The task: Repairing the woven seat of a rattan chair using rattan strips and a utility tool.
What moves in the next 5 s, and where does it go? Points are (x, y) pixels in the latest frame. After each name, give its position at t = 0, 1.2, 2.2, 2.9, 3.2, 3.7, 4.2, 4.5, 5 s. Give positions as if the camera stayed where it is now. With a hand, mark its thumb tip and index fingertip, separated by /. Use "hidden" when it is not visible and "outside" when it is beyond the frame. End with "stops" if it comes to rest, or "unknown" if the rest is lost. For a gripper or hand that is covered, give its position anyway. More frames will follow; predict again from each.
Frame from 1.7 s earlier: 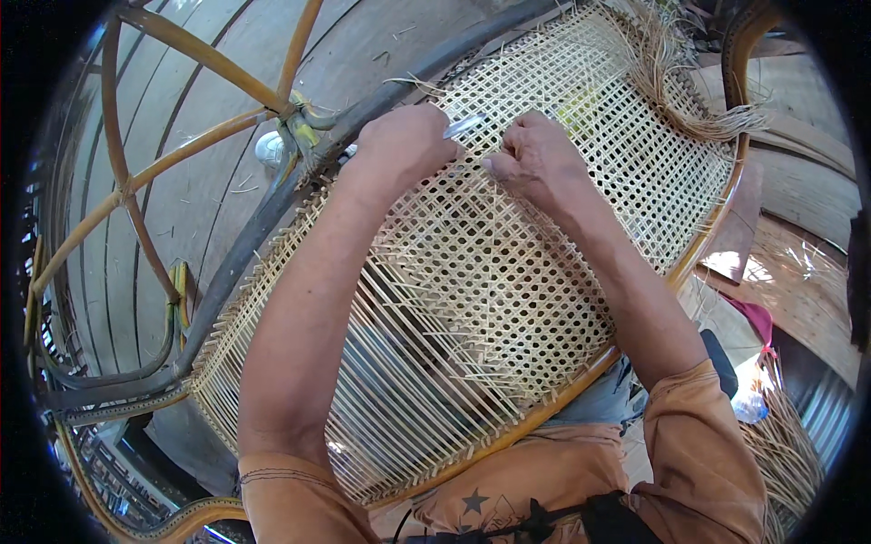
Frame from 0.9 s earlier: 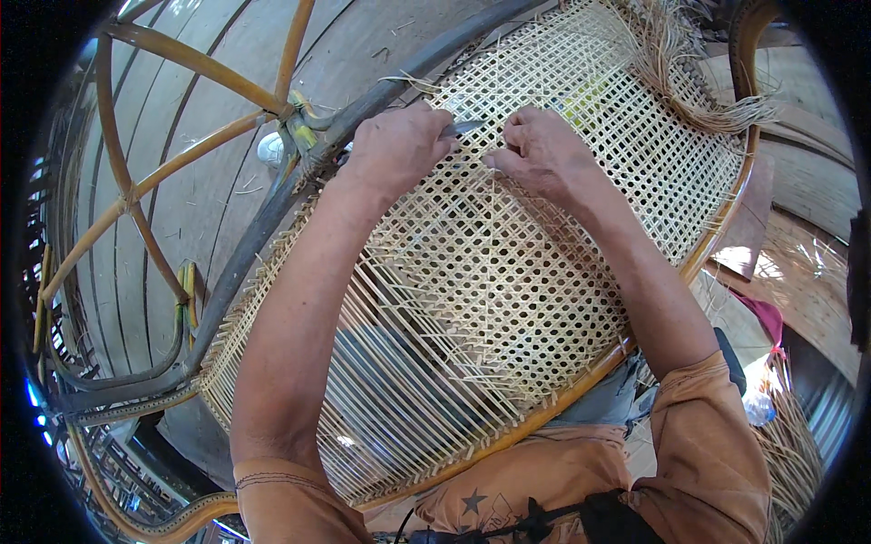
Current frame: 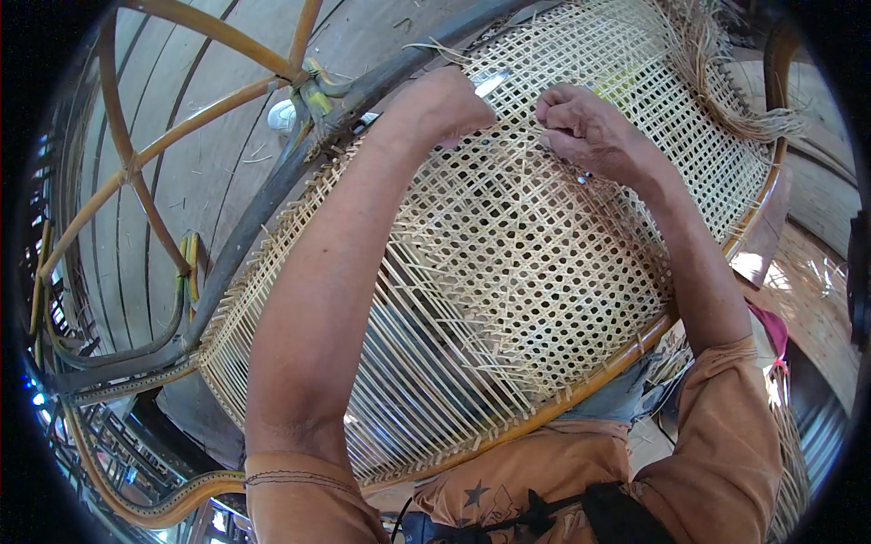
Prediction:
utility knife with dark wrapped handle: (442, 109) (443, 105) (447, 116) (440, 112) (441, 115) (409, 104) (320, 113) (394, 90) (417, 99)
thin rattan strip: (523, 133) (519, 128) (521, 125) (521, 130) (516, 131) (499, 128) (444, 117) (461, 101) (499, 128)
left hand: (486, 123)/(453, 130) (485, 120)/(455, 125) (492, 119)/(468, 129) (469, 122)/(454, 123) (473, 123)/(452, 126) (438, 110)/(421, 116) (359, 111)/(335, 122) (434, 89)/(400, 104) (441, 99)/(439, 97)
right hand: (548, 138)/(571, 142) (540, 129)/(564, 143) (543, 131)/(555, 137) (544, 123)/(570, 137) (539, 126)/(562, 131) (535, 124)/(559, 122) (516, 101)/(519, 98) (468, 107)/(478, 117) (514, 132)/(523, 144)

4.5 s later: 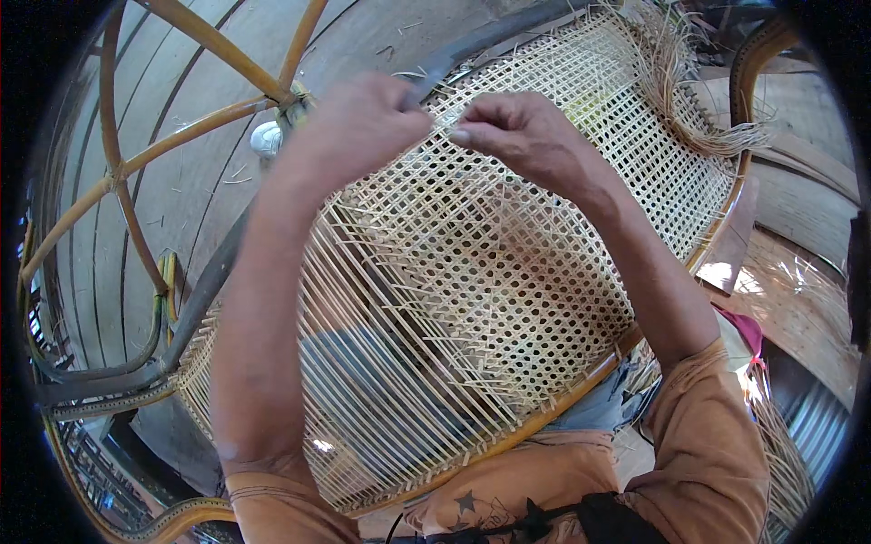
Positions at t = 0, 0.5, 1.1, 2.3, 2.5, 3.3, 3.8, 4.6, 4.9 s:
utility knife with dark wrapped handle: (384, 116) (402, 126) (432, 113) (386, 122) (357, 121) (390, 119) (428, 101) (392, 114) (375, 108)
thin rattan strip: (446, 129) (478, 155) (483, 157) (458, 145) (438, 139) (462, 155) (478, 152) (455, 153) (451, 147)
left hand: (422, 117)/(388, 130) (425, 126)/(422, 124) (445, 135)/(440, 124) (414, 122)/(397, 113) (369, 115)/(360, 111) (412, 128)/(410, 121) (433, 117)/(439, 113) (418, 134)/(415, 125) (406, 126)/(396, 114)
right hand: (453, 135)/(461, 145) (493, 159)/(501, 170) (488, 158)/(503, 164) (482, 150)/(491, 150) (477, 145)/(490, 144) (473, 154)/(479, 161) (485, 154)/(496, 166) (473, 158)/(477, 162) (475, 150)/(483, 153)

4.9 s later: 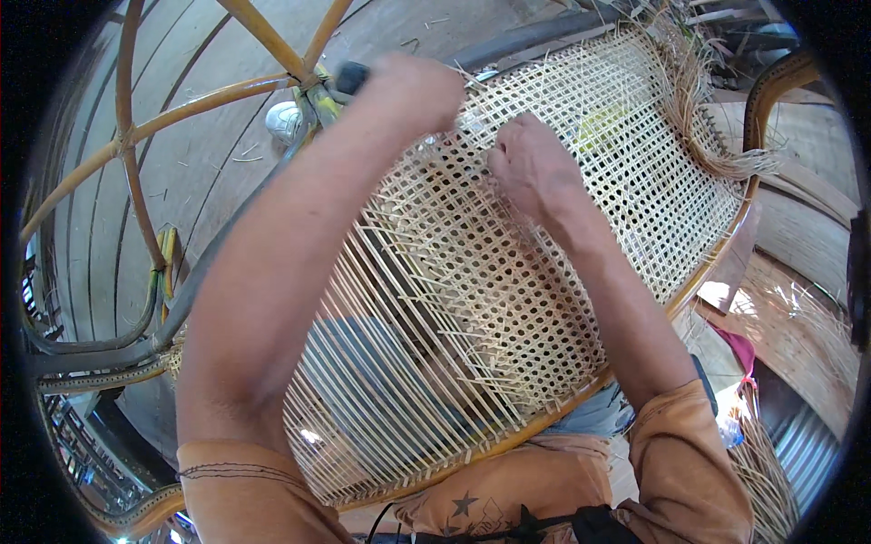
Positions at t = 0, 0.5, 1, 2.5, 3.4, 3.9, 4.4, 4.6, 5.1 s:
utility knife with dark wrapped handle: (403, 98) (313, 127) (480, 309) (492, 206) (519, 128) (518, 122) (517, 116) (517, 110) (451, 106)
thin rattan strip: (476, 144) (424, 120) (404, 118) stops
left hand: (434, 119)/(423, 106) (369, 101)/(333, 112) (486, 277)/(490, 280) (429, 165)/(433, 145) (507, 236)/(477, 186) (507, 238)/(477, 186) (505, 242)/(477, 184) (477, 228)/(460, 189) (352, 150)/(346, 125)
right hand: (498, 150)/(505, 154) (484, 138)/(490, 136) (478, 317)/(449, 281) (476, 192)/(471, 203) (481, 141)/(503, 139) (481, 133)/(500, 127) (470, 147)/(502, 127) (476, 141)/(508, 124) (404, 124)/(423, 114)

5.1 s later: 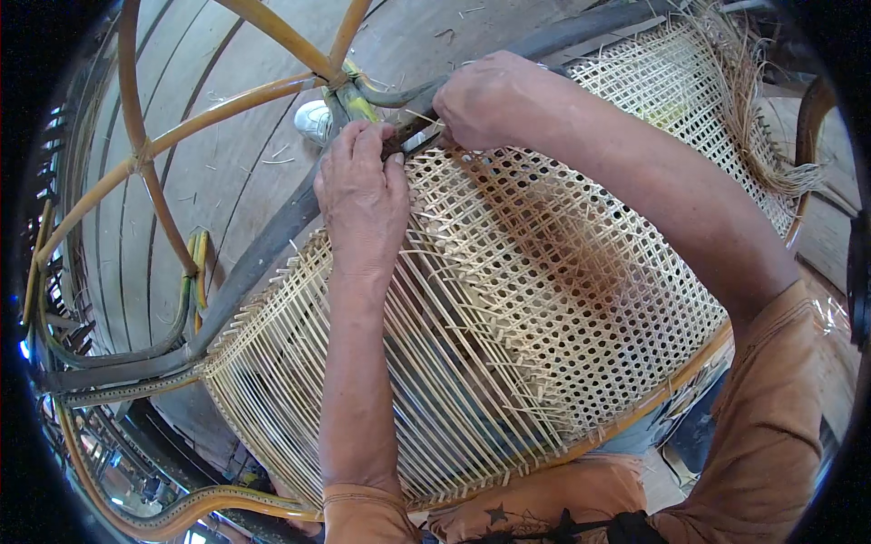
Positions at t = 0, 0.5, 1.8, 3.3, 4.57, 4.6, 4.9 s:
utility knife with dark wrapped handle: (501, 109) (514, 69) (591, 284) (488, 286) (433, 134) (432, 133) (470, 105)
thin rattan strip: (435, 121) (435, 121) (443, 129) (452, 131) (528, 154) (527, 154) (537, 152)
left hand: (392, 159)/(384, 132) (408, 155)/(409, 133) (415, 146)/(401, 150) (490, 253)/(508, 264) (467, 131)/(457, 133) (466, 130)/(457, 130) (488, 124)/(485, 117)
right hand: (449, 129)/(470, 118) (480, 77)/(501, 79) (582, 254)/(589, 278) (484, 300)/(489, 271) (542, 153)/(546, 167) (543, 157)/(547, 170) (548, 164)/(555, 176)

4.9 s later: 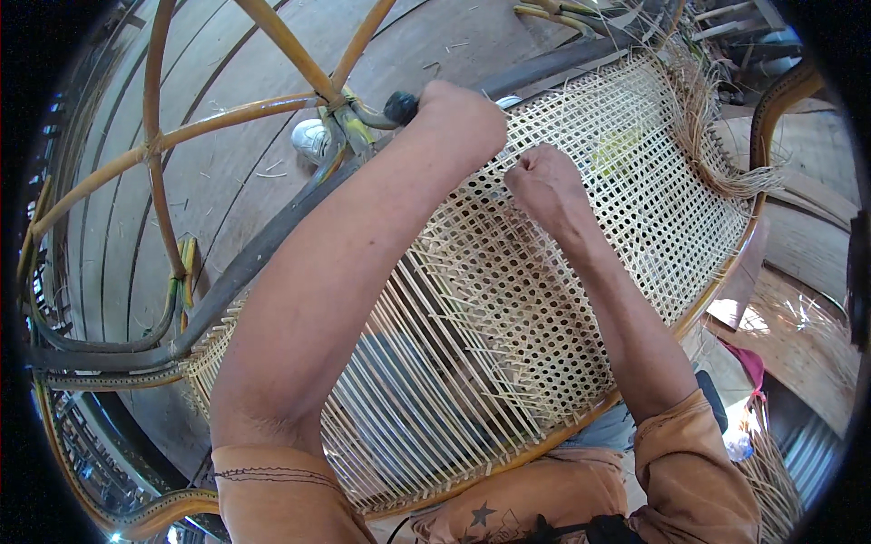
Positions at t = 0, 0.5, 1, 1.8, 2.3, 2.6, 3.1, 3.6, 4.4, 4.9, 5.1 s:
utility knife with dark wrapped handle: (452, 128) (467, 123) (393, 133) (368, 132) (455, 125) (441, 121) (386, 131) (421, 138) (399, 159) (401, 168) (402, 166)
thin rattan strip: (506, 169) (497, 171) (474, 155) (455, 137) (478, 154) (490, 164) (463, 144) (473, 155) hidden hidden hidden
left hand: (466, 144)/(464, 138) (478, 151)/(481, 146) (450, 145)/(419, 132) (427, 127)/(395, 129) (468, 138)/(466, 137) (463, 149)/(465, 140) (425, 134)/(415, 122) (438, 148)/(427, 143) (439, 161)/(415, 152) (451, 164)/(421, 175) (449, 163)/(423, 170)
right hand: (515, 179)/(522, 190) (506, 173)/(509, 174) (496, 168)/(503, 165) (468, 147)/(473, 149) (495, 170)/(507, 177) (491, 172)/(501, 174) (482, 154)/(486, 152) (485, 165)/(489, 163) (684, 262)/(685, 258) stops

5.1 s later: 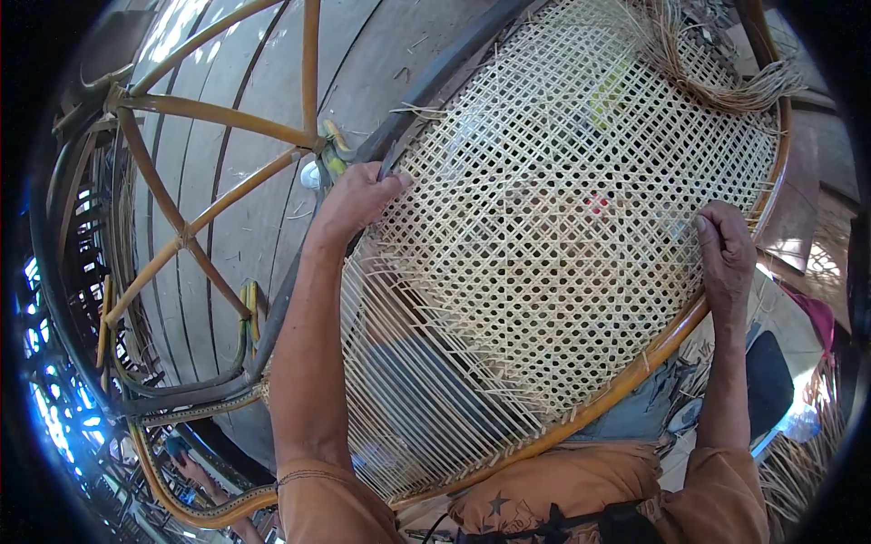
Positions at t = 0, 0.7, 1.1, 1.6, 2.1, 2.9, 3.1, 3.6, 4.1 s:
utility knife with dark wrapped handle: (367, 197) (348, 187) (349, 181) (355, 173) (372, 156) (360, 174) (357, 194) (337, 206) (359, 180)
thin rattan strip: hidden (401, 152) (408, 157) (427, 174) (429, 171) (412, 152) (406, 165) (395, 172) hidden
left hand: (410, 179)/(389, 193) (366, 176)/(361, 174) (366, 169)/(362, 168) (373, 166)/(375, 166) (389, 164)/(400, 152) (380, 165)/(380, 164) (382, 172)/(373, 173) (370, 170)/(353, 179) (372, 135)/(381, 143)
right hand: (703, 221)/(705, 216) (417, 157)/(419, 153) (413, 163)/(420, 163) (438, 171)/(447, 175) (438, 165)/(448, 163) (426, 160)/(426, 155) (434, 162)/(428, 162) (437, 135)/(443, 126) (455, 151)/(458, 150)

